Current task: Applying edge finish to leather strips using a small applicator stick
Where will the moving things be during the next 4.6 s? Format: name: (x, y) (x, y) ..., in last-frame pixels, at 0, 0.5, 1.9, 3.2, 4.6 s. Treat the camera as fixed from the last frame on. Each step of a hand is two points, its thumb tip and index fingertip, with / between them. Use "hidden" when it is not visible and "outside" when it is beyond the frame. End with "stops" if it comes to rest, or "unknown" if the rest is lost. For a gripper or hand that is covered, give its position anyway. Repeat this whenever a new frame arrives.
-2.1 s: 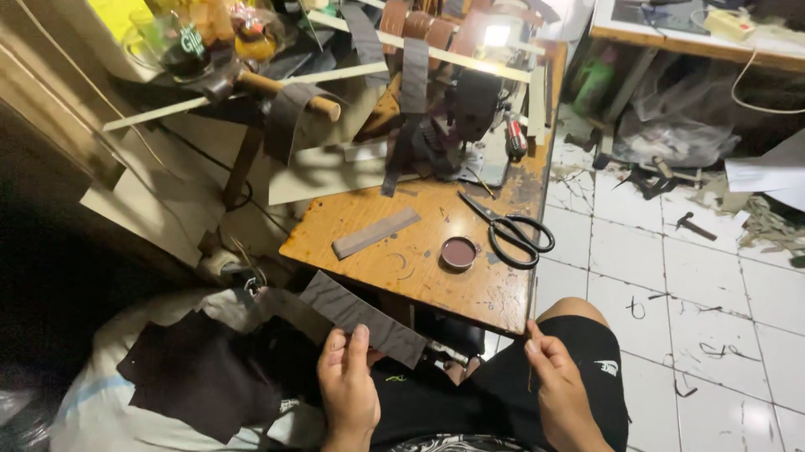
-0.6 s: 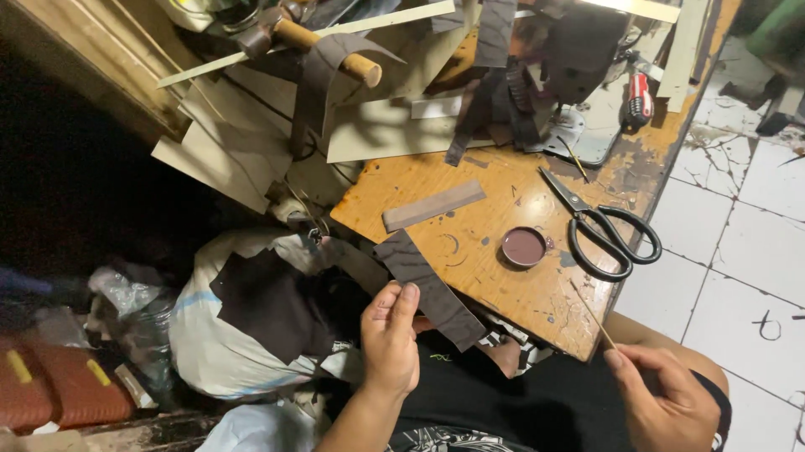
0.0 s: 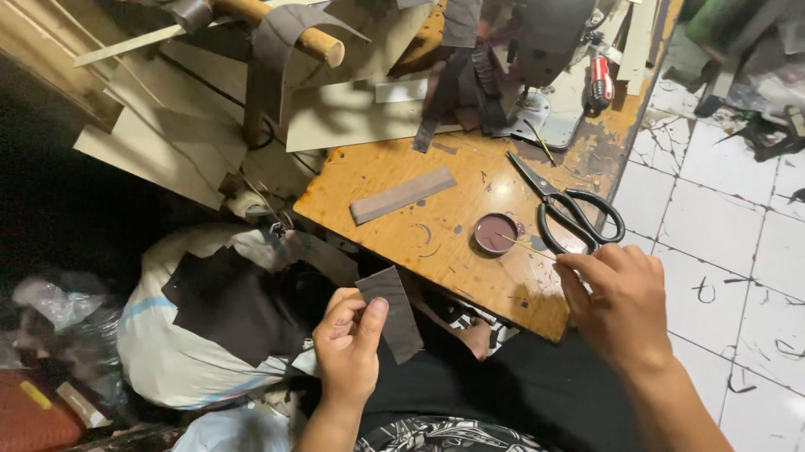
wide curved dark brown leather strip: (392, 314) (390, 308) (421, 309) stops
thin wooden applicator stick: (533, 250) (531, 250) (474, 322) (472, 323) (475, 316)
left hand: (380, 304)/(374, 320) (379, 306)/(378, 306) (418, 309)/(410, 308) (417, 313)/(409, 311) (412, 315)/(404, 313)
right hand: (560, 266)/(563, 266) (557, 268)/(561, 267) (506, 345)/(514, 329) stops

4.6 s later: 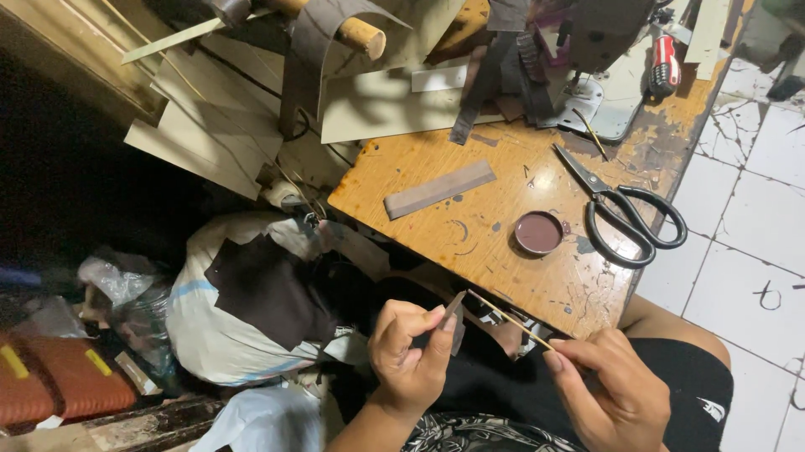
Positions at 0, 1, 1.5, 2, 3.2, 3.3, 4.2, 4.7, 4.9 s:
wide curved dark brown leather strip: (455, 319) (453, 319) (447, 311) (435, 306) (434, 270) (436, 273) (439, 280) stops
thin wooden applicator stick: (514, 324) (489, 347) (501, 342) (576, 258) (501, 340) (491, 348) stops
left hand: (448, 320)/(440, 317) (443, 322)/(436, 319) (433, 309)/(428, 304) (415, 302)/(416, 292) (417, 315)/(424, 268) (419, 317)/(427, 269) (427, 319)/(432, 269) stops
right hand: (550, 351)/(554, 344) (517, 375)/(520, 365) (526, 368)/(532, 356) (601, 283)/(607, 281) (540, 367)/(546, 349) (532, 371)/(533, 354) stops

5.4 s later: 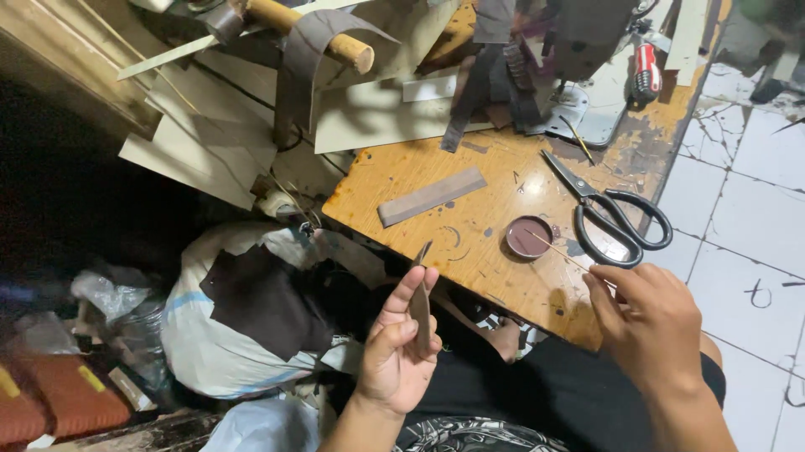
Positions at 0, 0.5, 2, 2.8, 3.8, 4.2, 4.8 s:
wide curved dark brown leather strip: (420, 305) (436, 315) (438, 299) (439, 304) (437, 304) (433, 308) (429, 309)
thin wooden applicator stick: (562, 254) (562, 257) (491, 355) (488, 334) (516, 311) (565, 262) (566, 264)
left hand: (415, 325)/(419, 272) (428, 316)/(421, 285) (432, 331)/(438, 271) (433, 335)/(441, 273) (431, 334)/(438, 272) (426, 322)/(428, 272) (425, 323)/(426, 270)
right hand: (588, 278)/(593, 273) (586, 278)/(593, 274) (532, 372)/(530, 355) (530, 364)/(529, 350) (558, 330)/(559, 322) (594, 285)/(598, 282) (596, 288)/(597, 285)

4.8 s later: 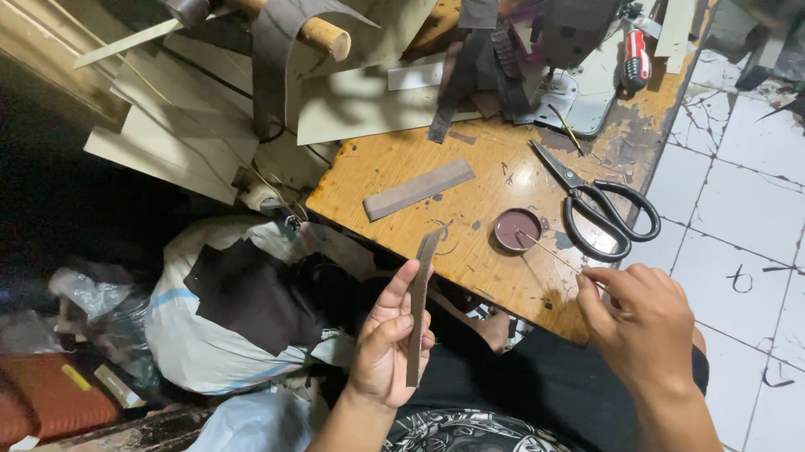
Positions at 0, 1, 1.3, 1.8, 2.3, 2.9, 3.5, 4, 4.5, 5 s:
wide curved dark brown leather strip: (418, 305) (430, 312) (431, 312) (432, 316) (430, 313) (432, 322) (433, 326) (435, 330) (433, 337) (432, 338)
thin wooden applicator stick: (556, 256) (486, 340) (485, 340) (490, 312) (484, 344) (484, 326) (488, 314) (499, 300) (503, 296) (510, 286)
left hand: (413, 320)/(415, 265) (425, 327)/(428, 269) (425, 331)/(431, 271) (427, 334)/(435, 273) (426, 330)/(431, 269) (429, 339)/(436, 275) (426, 342)/(438, 277) (427, 346)/(441, 279) (429, 338)/(437, 275) (429, 339)/(439, 276)
right hand: (586, 280)/(587, 277) (530, 360)/(533, 342) (528, 360)/(529, 343) (527, 345)/(531, 333) (524, 366)/(525, 350) (523, 351)/(522, 342) (526, 343)/(528, 335) (530, 329)/(532, 324) (532, 327)/(535, 324) (538, 316)/(538, 312)

